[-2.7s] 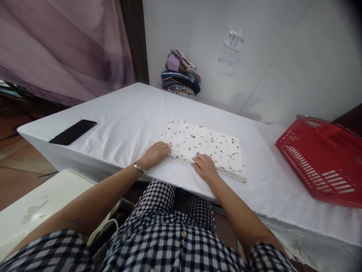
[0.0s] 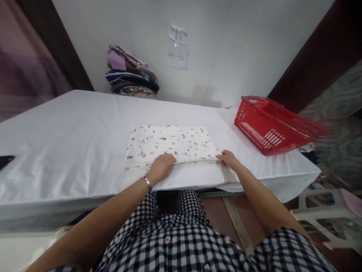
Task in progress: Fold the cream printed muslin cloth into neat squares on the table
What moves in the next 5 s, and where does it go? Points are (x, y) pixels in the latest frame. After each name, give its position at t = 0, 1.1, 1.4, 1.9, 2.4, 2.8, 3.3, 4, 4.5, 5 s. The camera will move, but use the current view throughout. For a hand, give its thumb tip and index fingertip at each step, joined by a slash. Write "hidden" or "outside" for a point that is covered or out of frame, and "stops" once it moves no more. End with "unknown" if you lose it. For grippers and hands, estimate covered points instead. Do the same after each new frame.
left hand: (171, 164)/(175, 163) (125, 174)/(124, 170) (124, 172)/(124, 170) (128, 169)/(128, 174) (125, 168)/(130, 170) (122, 170)/(126, 172) (123, 165)/(127, 172) (133, 162)/(133, 156) (162, 166)/(164, 165) (158, 166)/(162, 166)
right hand: (217, 155)/(221, 155) (179, 169)/(174, 164) (173, 170)/(168, 165) (170, 170)/(165, 165) (132, 170)/(134, 169) (133, 166)/(135, 170) (131, 172)/(131, 171) (189, 166)/(186, 164) (187, 164)/(184, 164) (188, 162)/(183, 164)

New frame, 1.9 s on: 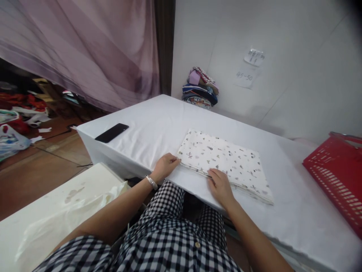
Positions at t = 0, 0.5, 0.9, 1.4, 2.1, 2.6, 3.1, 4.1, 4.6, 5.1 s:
cream printed muslin cloth: (223, 160) (223, 160) (223, 160) (222, 161) (219, 156) (219, 156) (218, 156) (218, 157) (217, 156) (214, 155)
left hand: (179, 160)/(177, 164) (177, 159)/(179, 161) (175, 159)/(176, 162) (177, 156)/(177, 162) (184, 157)/(185, 151) (203, 171)/(205, 171) (201, 170)/(203, 171) (202, 172)/(203, 172) (201, 172)/(202, 172) (210, 176)/(213, 174)
right hand: (210, 178)/(206, 172) (180, 162)/(182, 163) (183, 160)/(182, 164) (179, 163)/(179, 163) (230, 185)/(226, 180) (227, 181)/(223, 179) (229, 180)/(222, 179) (225, 184)/(222, 180) (229, 184)/(225, 180) (258, 194)/(253, 189)

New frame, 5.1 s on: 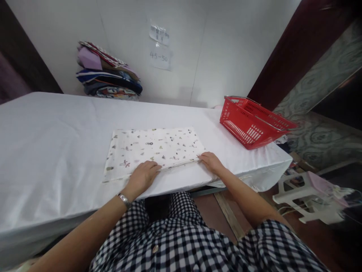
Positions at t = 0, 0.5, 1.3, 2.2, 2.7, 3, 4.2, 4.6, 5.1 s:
left hand: (158, 172)/(161, 168) (153, 173)/(153, 175) (144, 157)/(141, 149) (136, 150)/(132, 143) (138, 140)/(132, 135) (133, 141)/(127, 137) (132, 179)/(131, 168) (121, 180)/(133, 171) (117, 176)/(129, 167)
right hand: (202, 160)/(198, 159) (202, 161)/(201, 164) (165, 158)/(164, 149) (186, 138)/(190, 133) (188, 139)/(191, 134) (188, 139)/(191, 134) (203, 163)/(200, 157) (209, 162)/(201, 157) (207, 160)/(201, 157)

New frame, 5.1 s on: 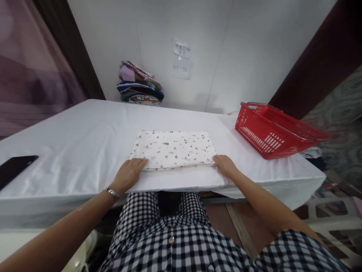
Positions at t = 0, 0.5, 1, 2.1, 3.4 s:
cream printed muslin cloth: (173, 149) (173, 149) (172, 123) (169, 146) (167, 145)
left hand: (139, 167)/(148, 161) (135, 168)/(144, 163) (115, 115)/(111, 105) (146, 130)/(139, 132) (133, 150)/(129, 155)
right hand: (218, 164)/(212, 160) (219, 164)/(212, 161) (232, 123)/(234, 119) (187, 130)/(186, 125) (189, 146)/(190, 140)

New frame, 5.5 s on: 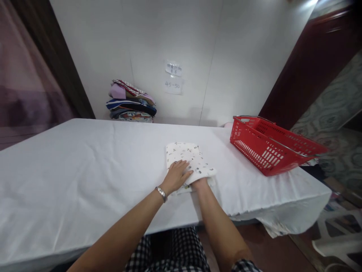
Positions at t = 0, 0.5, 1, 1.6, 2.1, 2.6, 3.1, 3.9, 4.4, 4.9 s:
cream printed muslin cloth: (188, 164) (186, 165) (166, 171) (167, 165) stops
left hand: (192, 174)/(190, 165) (174, 189)/(180, 176) (126, 166)/(127, 162) (159, 188)/(159, 183) (157, 185)/(156, 188) (155, 187)/(153, 189) (155, 188)/(154, 189) stops
right hand: (192, 178)/(194, 172) (211, 175)/(210, 169) (181, 194)/(178, 187) (195, 160)/(198, 164) (195, 157)/(198, 160) (196, 168)/(200, 169) (196, 169)/(200, 171) (194, 170)/(199, 171) (194, 170)/(197, 169) (196, 168)/(199, 167)

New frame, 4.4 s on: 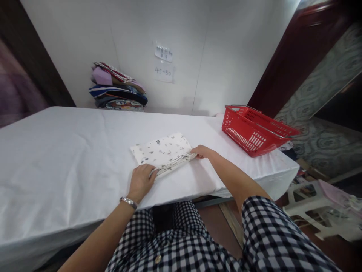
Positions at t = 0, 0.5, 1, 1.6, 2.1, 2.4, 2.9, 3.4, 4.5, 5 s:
left hand: (157, 170)/(156, 171) (158, 171)/(156, 173) (160, 171)/(160, 167) (161, 172)/(159, 173) (158, 176)/(157, 171) (154, 176)/(159, 170) (154, 179)/(161, 176) (150, 180)/(155, 174) (162, 170)/(161, 171) (164, 171)/(162, 173)
right hand: (190, 154)/(193, 153) (192, 152)/(194, 152) (190, 158)/(184, 155) (188, 158)/(184, 157) (189, 161)/(183, 157) (189, 161)/(183, 157) (190, 162)/(183, 157) (187, 160)/(183, 157) (182, 159)/(180, 162) (184, 159)/(182, 162)

